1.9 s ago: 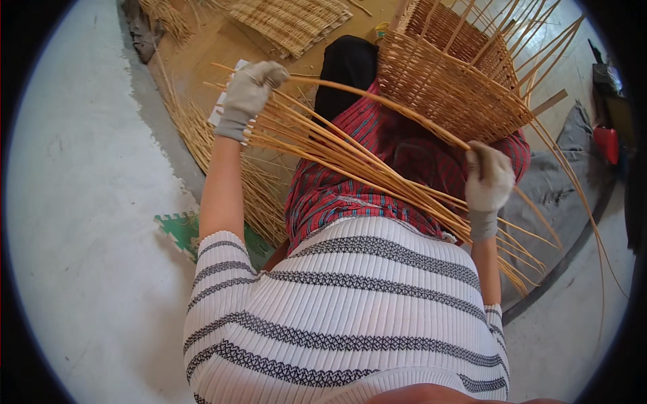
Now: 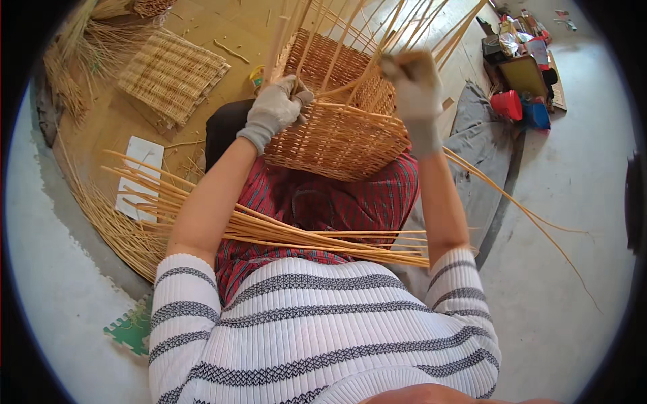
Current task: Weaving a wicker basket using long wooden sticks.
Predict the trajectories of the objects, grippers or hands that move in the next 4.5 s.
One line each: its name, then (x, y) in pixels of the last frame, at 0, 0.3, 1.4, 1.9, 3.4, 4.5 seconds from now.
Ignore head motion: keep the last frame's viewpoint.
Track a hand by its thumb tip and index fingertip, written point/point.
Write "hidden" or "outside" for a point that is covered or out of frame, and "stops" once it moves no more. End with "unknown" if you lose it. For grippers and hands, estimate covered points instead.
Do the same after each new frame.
unfinished wicker basket: (339, 111) (325, 110) (337, 107) (368, 117) (322, 140) (336, 112)
bundle of long wicker sticks: (283, 235) (283, 235) (283, 235) (283, 235) (290, 200) (293, 230)
long wicker stick: (389, 56) (387, 56) (470, 175) (485, 182) hidden hidden
long wicker stick: hidden hidden hidden hidden (299, 187) (472, 152)
left hand: (311, 96)/(304, 98) (306, 93)/(295, 101) (353, 103)/(342, 116) (382, 86)/(375, 76) (181, 189)/(178, 185) (336, 107)/(322, 108)
right hand: (387, 63)/(392, 56) (400, 57)/(409, 38) (428, 112)/(455, 100) (457, 156)/(465, 158) (273, 265)/(261, 251) (411, 124)/(414, 123)

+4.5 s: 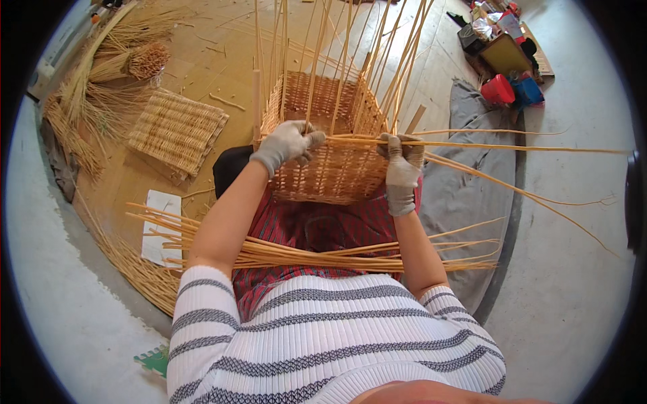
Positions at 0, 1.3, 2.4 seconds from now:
unfinished wicker basket: (326, 139) (332, 139) (319, 163)
bundle of long wicker sticks: (308, 259) (308, 259) (290, 238)
long wicker stick: (460, 145) (476, 180) hidden
left hand: (325, 135)/(315, 139) (370, 127)/(362, 138) (152, 247)/(149, 241)
right hand: (394, 135)/(397, 133) (390, 73)/(394, 54) (282, 270)/(268, 263)

